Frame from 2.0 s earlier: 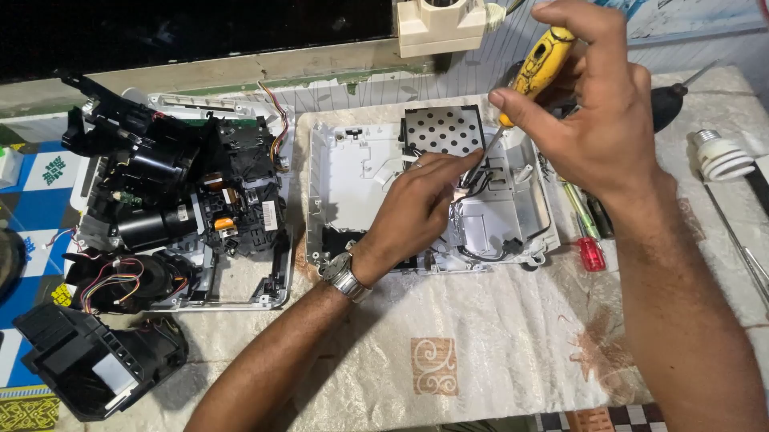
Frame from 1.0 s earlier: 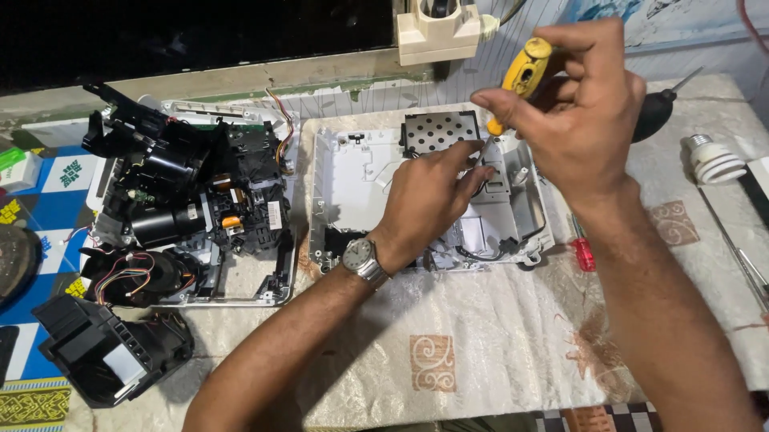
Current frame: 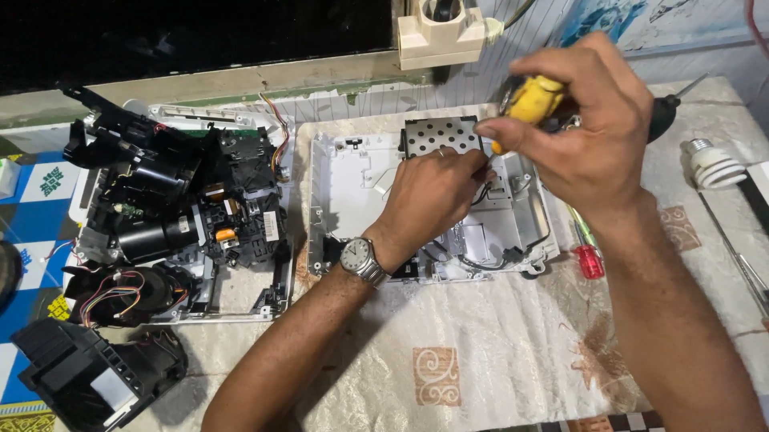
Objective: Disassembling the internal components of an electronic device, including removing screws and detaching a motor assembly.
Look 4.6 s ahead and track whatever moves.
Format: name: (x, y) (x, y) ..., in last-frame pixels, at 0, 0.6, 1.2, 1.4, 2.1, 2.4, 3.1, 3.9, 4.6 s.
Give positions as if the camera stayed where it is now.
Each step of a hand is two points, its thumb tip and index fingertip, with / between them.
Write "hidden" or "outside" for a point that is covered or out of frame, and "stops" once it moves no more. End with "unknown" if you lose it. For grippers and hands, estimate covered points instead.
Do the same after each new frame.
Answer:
yellow-handled screwdriver: (514, 122) (510, 116) (517, 117) (509, 122) (514, 108) (655, 84) (602, 80) (655, 94) (647, 92)
left hand: (483, 172)/(478, 169) (451, 182)/(475, 169) (482, 176)/(473, 174) (471, 182)/(471, 171) (449, 202)/(470, 165) (482, 181)/(485, 166) (490, 174)/(494, 169) (520, 205)/(520, 180) (509, 193)/(511, 185)
right hand: (481, 129)/(516, 71) (517, 105)/(507, 40) (467, 116)/(515, 76) (502, 135)/(491, 69) (489, 124)/(522, 62) (679, 37)/(727, 4) (590, 81)/(611, 35) (656, 65)/(650, 74) (660, 71)/(644, 59)

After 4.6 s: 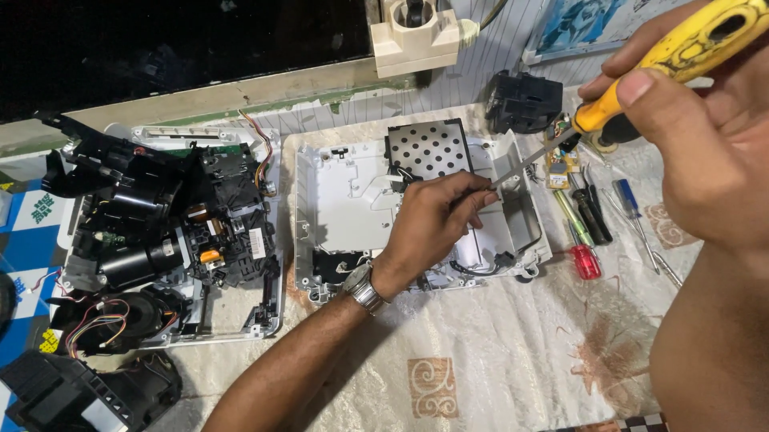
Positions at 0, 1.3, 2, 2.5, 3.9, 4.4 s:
yellow-handled screwdriver: (619, 96) (486, 113) (465, 117) (479, 113) (479, 138) (474, 140)
left hand: (492, 201)/(494, 192) (450, 177)/(462, 178) (451, 182)/(448, 166) (449, 187)/(451, 164) (429, 159)/(441, 157) (409, 159)/(423, 154)
right hand: (630, 74)/(614, 62) (468, 108)/(504, 44) (459, 128)/(467, 41) (426, 127)/(502, 56) (441, 114)/(518, 76) (461, 114)/(541, 108)

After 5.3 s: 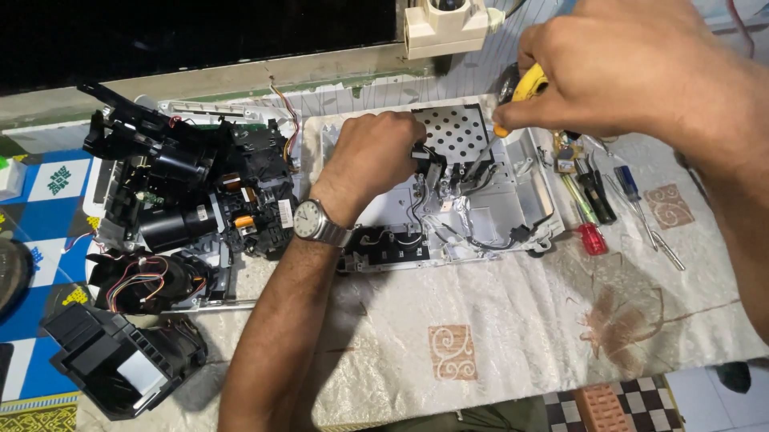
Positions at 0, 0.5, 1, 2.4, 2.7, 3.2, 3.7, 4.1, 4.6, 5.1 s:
yellow-handled screwdriver: (512, 110) (499, 106) (664, 102) (622, 204) stops
left hand: (384, 154)/(412, 160) (410, 141)/(420, 146) (402, 147)/(431, 145) (380, 268)/(377, 254) (334, 226)/(325, 190) (320, 189)/(330, 186) (346, 148)/(350, 126) (417, 176)/(420, 161) (459, 226)/(459, 221) (462, 222)/(458, 223)
right hand: (499, 123)/(561, 85) (475, 95)/(527, 81) (667, 104)/(692, 84) (626, 230)/(639, 197) (553, 184)/(552, 188) (541, 206)/(554, 190) (511, 253)/(525, 259) (531, 228)/(539, 220) (505, 219)/(501, 222) (499, 210)/(498, 220)

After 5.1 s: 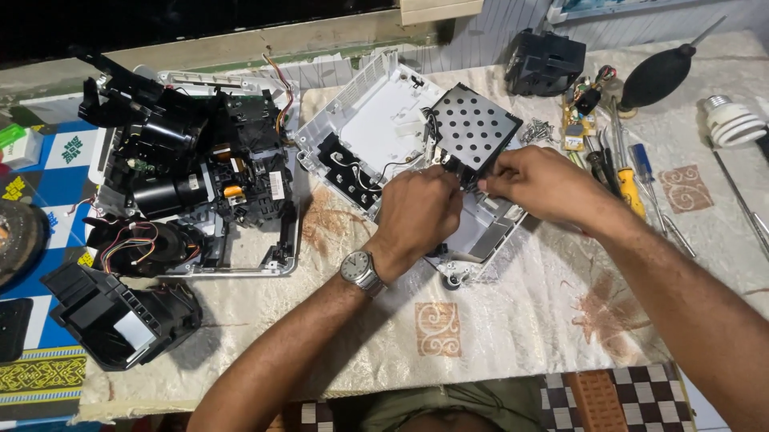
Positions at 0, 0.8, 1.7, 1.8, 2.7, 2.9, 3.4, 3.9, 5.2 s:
right hand: (493, 187)/(493, 198) (490, 196)/(490, 191) (484, 188)/(487, 185) (486, 186)/(487, 181) (492, 182)/(487, 180) (488, 183)/(486, 180) (485, 191)/(487, 187) (491, 179)/(485, 185) (484, 182)/(493, 194)

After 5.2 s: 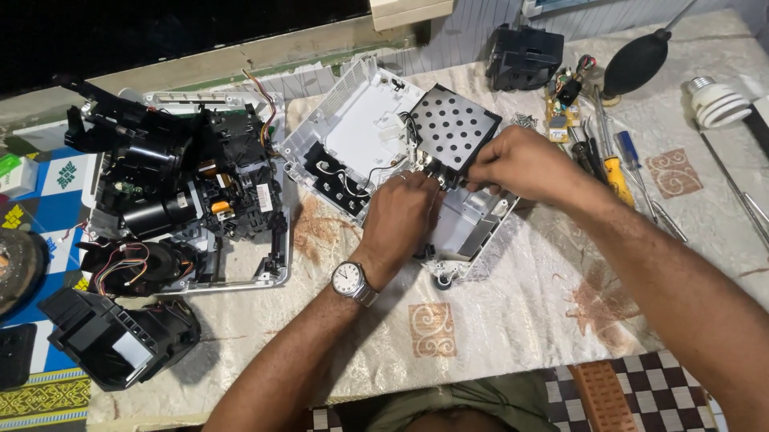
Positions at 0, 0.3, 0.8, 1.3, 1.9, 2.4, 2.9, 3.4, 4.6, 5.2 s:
white projector casing with perforated metal box: (405, 169) (405, 169) (405, 169) (405, 169) (405, 169) (405, 169) (405, 169) (405, 169) (440, 167) (435, 181)
left hand: (438, 196)/(430, 200) (439, 196)/(431, 198) (441, 195)/(433, 197) (439, 196)/(431, 198) (439, 194)/(431, 198) (437, 196)/(430, 200) (444, 201)/(432, 202) (367, 140)/(369, 151) (323, 128)/(328, 134) (321, 191)/(319, 197)
right hand: (469, 180)/(479, 191) (467, 176)/(478, 189) (469, 179)/(475, 188) (478, 176)/(473, 181) (475, 177)/(475, 186) (471, 180)/(477, 192) (470, 182)/(477, 185) (526, 161)/(548, 152) (550, 170)/(570, 125) (535, 133)/(531, 111)

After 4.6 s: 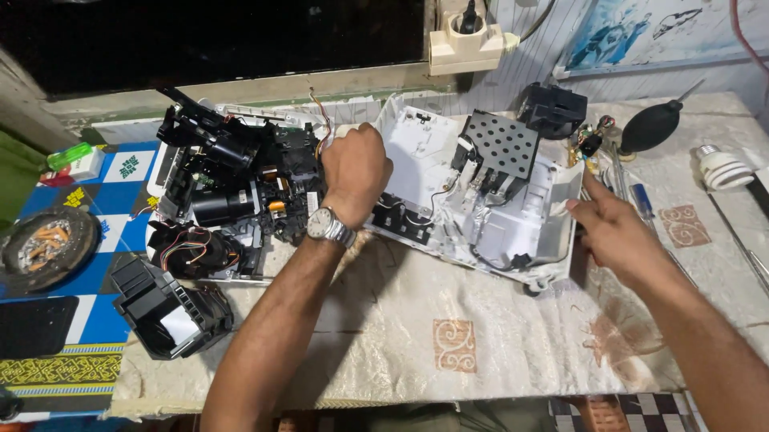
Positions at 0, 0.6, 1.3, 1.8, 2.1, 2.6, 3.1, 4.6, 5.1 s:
white projector casing with perforated metal box: (471, 194) (466, 207) stops
left hand: (367, 151)/(371, 156) (360, 204)/(357, 210) (434, 221)/(438, 218) (443, 220)/(445, 212) (443, 221)/(451, 219) (452, 235)/(457, 209) (452, 226)/(454, 213) (233, 195)/(191, 169) (199, 311)/(99, 291)
right hand: (573, 203)/(590, 169) (559, 172)/(555, 154) (471, 243)/(472, 242) (485, 218)/(485, 219) (498, 234)/(488, 215) (488, 272)/(481, 249) (504, 207)/(497, 198) unknown

